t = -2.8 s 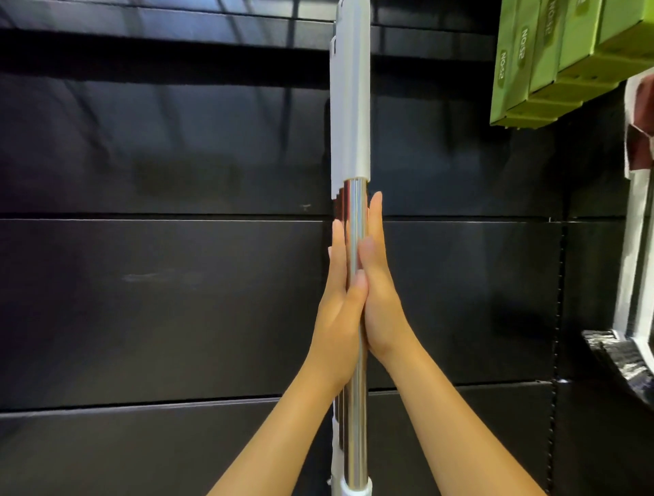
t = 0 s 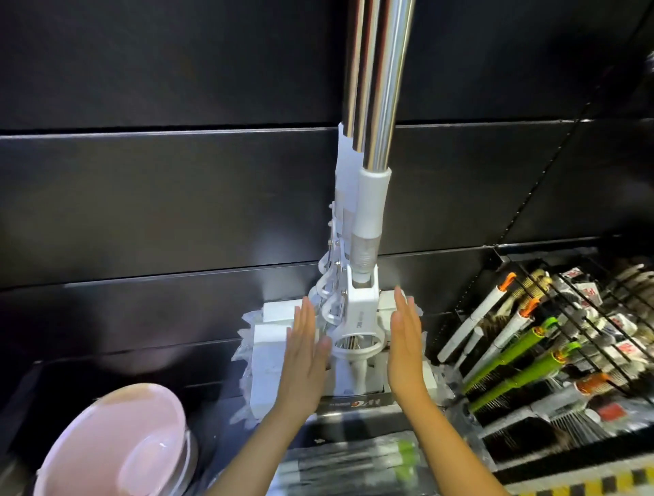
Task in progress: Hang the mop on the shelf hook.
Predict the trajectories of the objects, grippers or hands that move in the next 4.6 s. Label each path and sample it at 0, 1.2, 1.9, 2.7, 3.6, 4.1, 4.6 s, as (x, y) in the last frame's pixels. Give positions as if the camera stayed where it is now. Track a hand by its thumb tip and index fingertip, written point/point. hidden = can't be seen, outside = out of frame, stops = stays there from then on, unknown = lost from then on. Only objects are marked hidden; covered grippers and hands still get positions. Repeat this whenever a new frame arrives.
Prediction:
left hand: (312, 341)/(294, 310) (270, 384)/(256, 360) (265, 368)/(249, 352) (271, 337)/(277, 345) (284, 321)/(280, 306) (279, 324)/(264, 312) (277, 325)/(256, 310)
right hand: (397, 308)/(398, 288) (413, 368)/(433, 345) (410, 359)/(427, 338) (401, 345)/(404, 329) (402, 318)/(400, 317) (399, 318)/(397, 306) (408, 324)/(409, 308)

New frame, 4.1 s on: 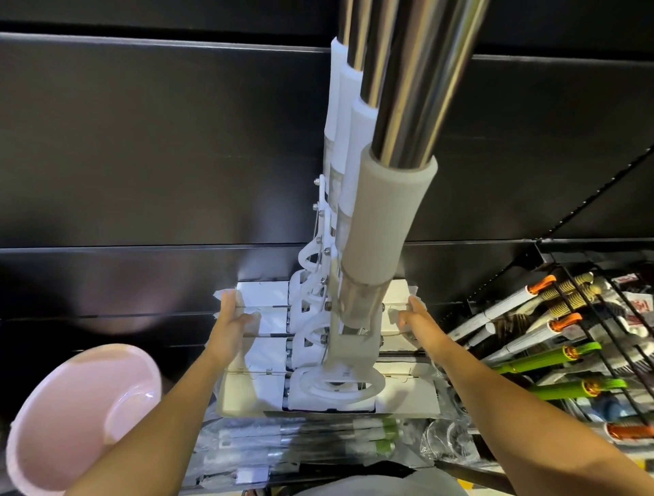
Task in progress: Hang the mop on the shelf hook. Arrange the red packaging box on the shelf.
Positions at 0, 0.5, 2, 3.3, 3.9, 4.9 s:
left hand: (254, 315)/(240, 296) (250, 319)/(228, 295) (241, 408)/(217, 369) outside unknown
right hand: (401, 319)/(400, 301) (412, 326)/(414, 305) (409, 423)/(437, 404) outside unknown

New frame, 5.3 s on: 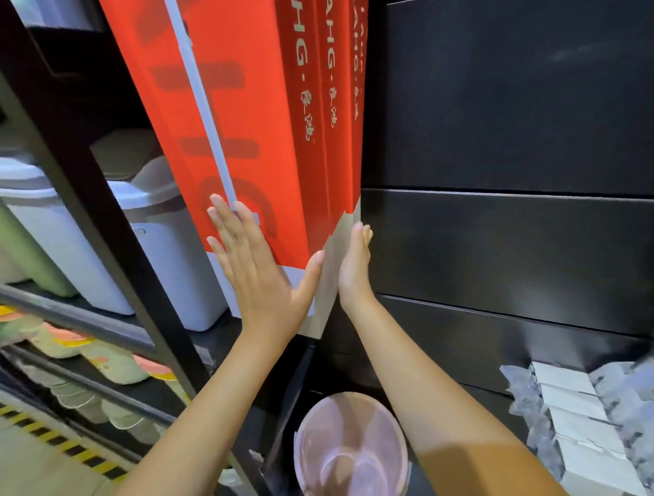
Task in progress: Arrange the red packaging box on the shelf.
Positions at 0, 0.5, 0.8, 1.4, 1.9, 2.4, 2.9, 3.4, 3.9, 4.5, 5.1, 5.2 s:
tall red and white mop box: (225, 153) (227, 162) (226, 164) (224, 159) (219, 156) (219, 161) (218, 159) (213, 163) (218, 160) (220, 159) (246, 152) (245, 148)
left hand: (317, 238)/(230, 203) (323, 238)/(237, 205) (329, 236)/(243, 206) (331, 237)/(245, 207) (329, 230)/(240, 205) (319, 231)/(234, 205) (310, 231)/(228, 207) (303, 236)/(222, 209) (316, 233)/(236, 206) (307, 232)/(221, 201) (248, 221)/(179, 186) (249, 216)/(178, 180)
right hand: (358, 225)/(367, 225) (354, 218)/(356, 223) (353, 221)/(360, 225) (358, 218)/(366, 223) (359, 204)/(367, 210) (351, 193)/(358, 195) (346, 191)/(351, 198) (336, 216)/(348, 216) (357, 192)/(365, 198) (351, 194)/(358, 197) (342, 181)/(318, 185) (329, 172)/(320, 175)

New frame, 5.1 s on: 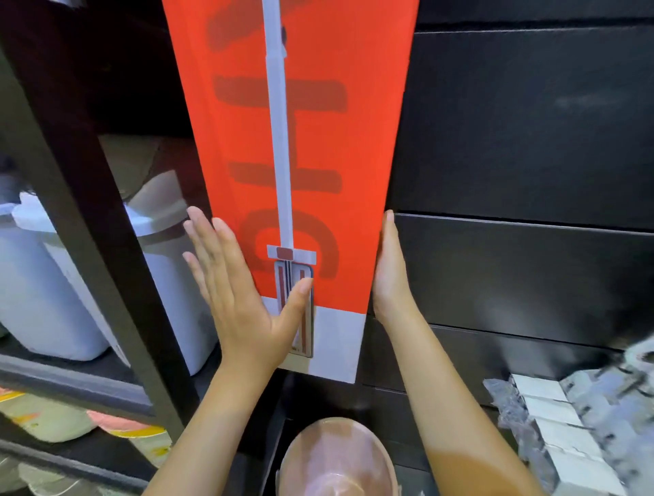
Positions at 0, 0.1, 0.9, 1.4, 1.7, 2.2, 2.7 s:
tall red and white mop box: (291, 179) (301, 176) (299, 145) (305, 136) (304, 127) (303, 130) (315, 125)
left hand: (304, 261)/(209, 217) (302, 254)/(209, 210) (293, 249)/(199, 168) (279, 246)/(214, 174) (272, 247)/(218, 178) (271, 246)/(219, 181) (283, 247)/(234, 185)
right hand: (385, 213)/(349, 213) (395, 207)/(361, 204) (308, 233)/(406, 152) (308, 224)/(419, 150) (302, 224)/(411, 151) (300, 225)/(412, 159) (303, 233)/(398, 175)

